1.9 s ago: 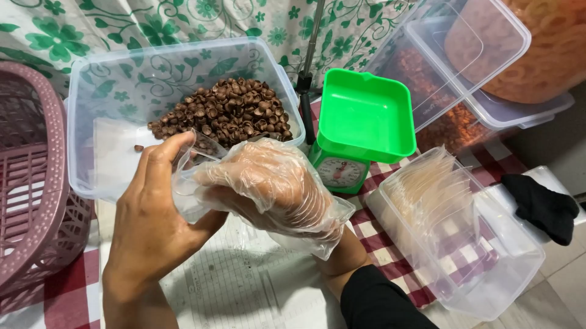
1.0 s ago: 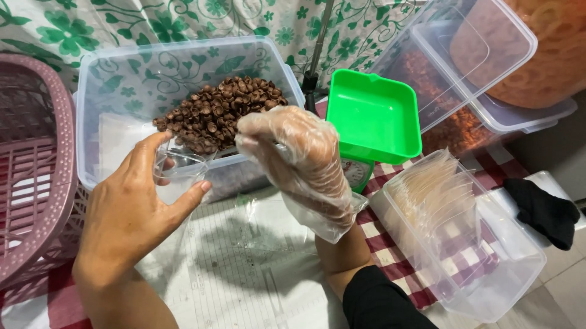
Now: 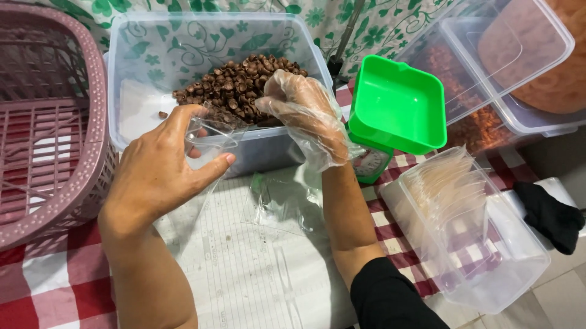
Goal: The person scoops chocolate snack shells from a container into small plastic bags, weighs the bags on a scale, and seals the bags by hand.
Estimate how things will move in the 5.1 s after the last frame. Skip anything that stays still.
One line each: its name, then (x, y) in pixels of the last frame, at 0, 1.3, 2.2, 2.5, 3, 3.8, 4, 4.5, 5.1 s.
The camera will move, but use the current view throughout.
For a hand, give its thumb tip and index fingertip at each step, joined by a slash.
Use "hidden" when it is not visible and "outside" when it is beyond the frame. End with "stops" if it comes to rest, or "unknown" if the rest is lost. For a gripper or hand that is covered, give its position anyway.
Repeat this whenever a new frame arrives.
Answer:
small clear plastic bag: (207, 160) (208, 162) (210, 156) (209, 156) (207, 156) (209, 154) (211, 155) (212, 153) (204, 132)
metal ladle with dark handle: hidden hidden (176, 84) (185, 87) (226, 103) (254, 113) (262, 107) (294, 89) (315, 68)
left hand: (231, 156)/(206, 113) (232, 161)/(209, 117) (231, 159)/(207, 112) (231, 160)/(208, 115) (229, 160)/(206, 115) (231, 159)/(205, 114) (232, 158)/(206, 115) (235, 157)/(204, 111) (232, 140)/(180, 100)
right hand: (260, 102)/(270, 104) (279, 119)/(281, 112) (181, 83)/(169, 73) (189, 96)/(180, 98) (231, 110)/(221, 105) (267, 83)/(274, 81) (278, 71)/(284, 70) (333, 51)/(340, 50) (374, 44)/(382, 47)

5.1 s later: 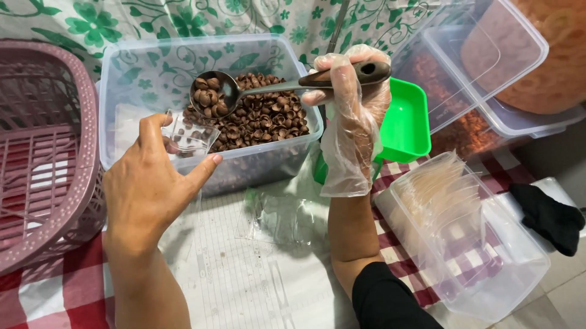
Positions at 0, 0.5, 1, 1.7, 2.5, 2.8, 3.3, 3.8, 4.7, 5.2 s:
small clear plastic bag: (190, 151) (187, 149) (148, 124) (183, 124) stops
metal ladle with dark handle: (288, 86) (292, 89) (291, 84) (294, 82) (257, 112) (254, 115) (253, 118) (247, 123) (242, 127) (253, 113)
left hand: (217, 157)/(166, 121) (215, 157)/(164, 117) (198, 131)/(103, 84) (211, 125)/(149, 79) (205, 126)/(150, 81) (203, 127)/(150, 81) (204, 127)/(150, 81) (207, 125)/(150, 82) (211, 121)/(152, 82) (206, 126)/(151, 83)
right hand: (341, 61)/(351, 62) (360, 71)/(368, 64) (356, 65)/(366, 64) (364, 79)/(377, 76) (295, 141)/(320, 131) (293, 148)/(312, 137) (285, 156)/(304, 147) (276, 164)/(290, 158) (266, 172)/(279, 172) (296, 152)/(311, 137)

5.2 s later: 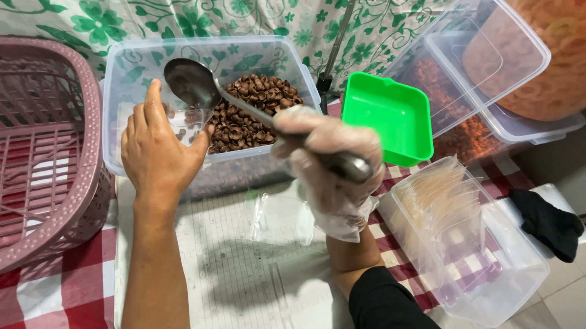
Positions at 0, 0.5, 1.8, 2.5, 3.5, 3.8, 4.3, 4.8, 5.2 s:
metal ladle with dark handle: (261, 117) (259, 96) (261, 114) (291, 93) (304, 80) (306, 80) (307, 80) (290, 89) (276, 98)
right hand: (303, 156)/(319, 142) (277, 94)/(287, 79) (290, 71)/(297, 67) (342, 61)/(352, 57) (373, 69)/(378, 69) (376, 73)/(382, 69) (381, 79)/(389, 68) (360, 89)/(366, 77) (336, 113)/(353, 99)

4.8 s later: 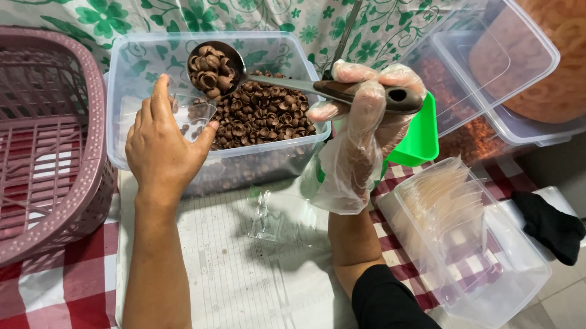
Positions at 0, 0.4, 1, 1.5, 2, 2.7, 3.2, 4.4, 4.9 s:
metal ladle with dark handle: (302, 86) (287, 95) (277, 103) (272, 108) (269, 111) (265, 117) (260, 121) (262, 118) (279, 99)
right hand: (374, 87)/(380, 75) (347, 111)/(365, 97) (323, 128)/(349, 120) (314, 135)/(340, 127) (308, 143)/(332, 139) (301, 159)/(321, 158) (292, 168)/(315, 172) (290, 173)/(303, 185) (303, 84)/(318, 75)

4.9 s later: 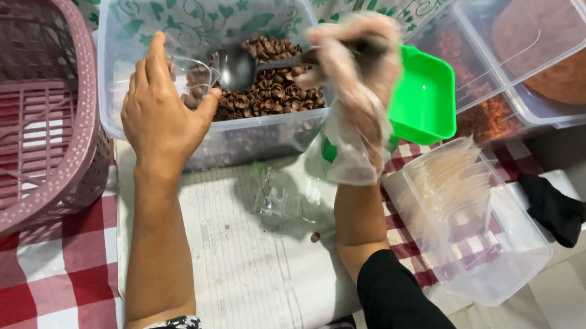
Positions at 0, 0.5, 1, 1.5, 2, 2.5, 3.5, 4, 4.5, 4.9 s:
small clear plastic bag: (192, 82) (188, 84) (188, 82) (190, 82) (193, 80) (197, 79) (194, 83) (196, 82) (189, 77) (181, 75)
metal ladle with dark handle: (293, 61) (273, 107) (273, 109) hidden hidden hidden hidden hidden (250, 61) (223, 61)
single chocolate snack shell: (315, 237) (315, 237) (315, 237) (315, 237) (311, 223) (309, 216) hidden hidden hidden hidden
left hand: (217, 89)/(158, 35) (216, 90)/(160, 43) (215, 87)/(162, 47) (215, 89)/(163, 45) (219, 89)/(165, 35) (219, 91)/(173, 38) (219, 90)/(161, 37) (220, 90)/(161, 37) (215, 86)/(154, 32) (209, 82)/(142, 26)
right hand: (322, 44)/(339, 34) (275, 94)/(286, 85) (292, 101)/(300, 114) (320, 120)/(304, 124) (322, 189)/(308, 186) (308, 234)/(309, 233) (272, 106)/(277, 96) (292, 117)/(287, 106) (226, 87)/(239, 64) (205, 72)/(207, 65)

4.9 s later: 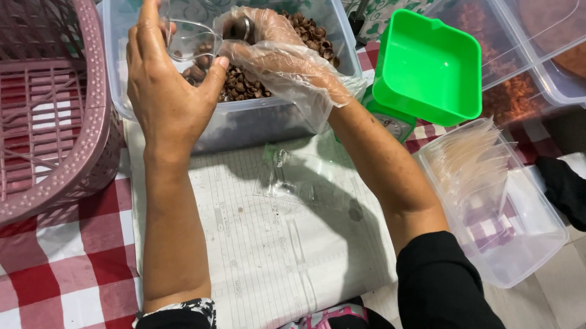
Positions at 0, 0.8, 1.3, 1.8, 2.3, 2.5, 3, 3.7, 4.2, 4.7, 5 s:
small clear plastic bag: (193, 51) (188, 49) (187, 51) (201, 60) (203, 63) (201, 63) (201, 61) (195, 53) (186, 52) (160, 52) (164, 52)
metal ladle with dark handle: (236, 37) (239, 77) (287, 61) (339, 14) (336, 26) (320, 33) (301, 56) (300, 75) (338, 24) (289, 56) (258, 82)
left hand: (221, 59)/outside (216, 56)/outside (216, 53)/outside (226, 67)/(163, 2) (228, 67)/(159, 2) (226, 65)/(159, 2) (227, 63)/(158, 1) (228, 61)/(155, 0) (215, 51)/outside (165, 29)/outside (178, 30)/outside
right hand: (218, 48)/(219, 40) (249, 58)/(244, 54) (334, 23)/(335, 19) (421, 8)/(411, 6) (430, 39)/(420, 23) (396, 60)/(397, 36) (348, 100)/(365, 77) (332, 114)/(350, 97) (375, 101)/(399, 90) (307, 56)/(309, 43) (272, 79)/(267, 69)

